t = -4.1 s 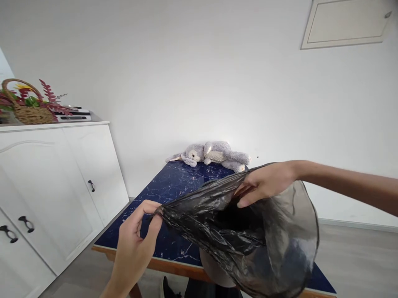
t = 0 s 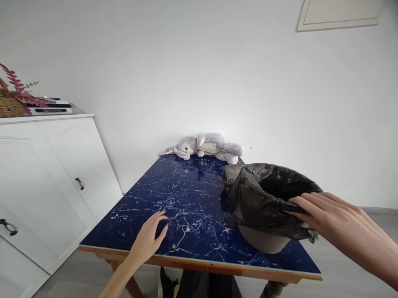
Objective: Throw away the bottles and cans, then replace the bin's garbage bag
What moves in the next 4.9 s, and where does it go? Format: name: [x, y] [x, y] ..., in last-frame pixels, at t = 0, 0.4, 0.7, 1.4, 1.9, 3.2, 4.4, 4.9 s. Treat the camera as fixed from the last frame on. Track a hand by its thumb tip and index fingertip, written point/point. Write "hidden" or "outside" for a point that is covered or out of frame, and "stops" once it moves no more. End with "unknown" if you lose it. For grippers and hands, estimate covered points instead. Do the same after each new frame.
left hand: [167, 226]/[168, 219] [167, 226]/[169, 217] [168, 225]/[168, 212] stops

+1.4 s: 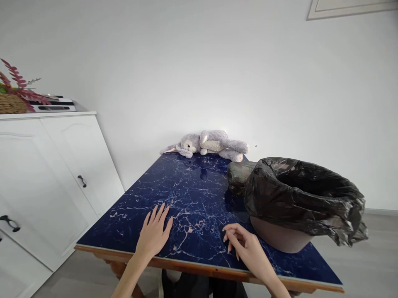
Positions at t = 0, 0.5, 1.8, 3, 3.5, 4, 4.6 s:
tied garbage bag of bottles and cans: [239, 175] [239, 175] [239, 175] [240, 175] [239, 175] [217, 187] [201, 191]
right hand: [228, 231]/[223, 233] [227, 231]/[224, 233] [228, 232]/[224, 234] [228, 195]/[233, 185] [227, 194]/[231, 186] [192, 204]/[191, 190] [226, 208]/[227, 197]

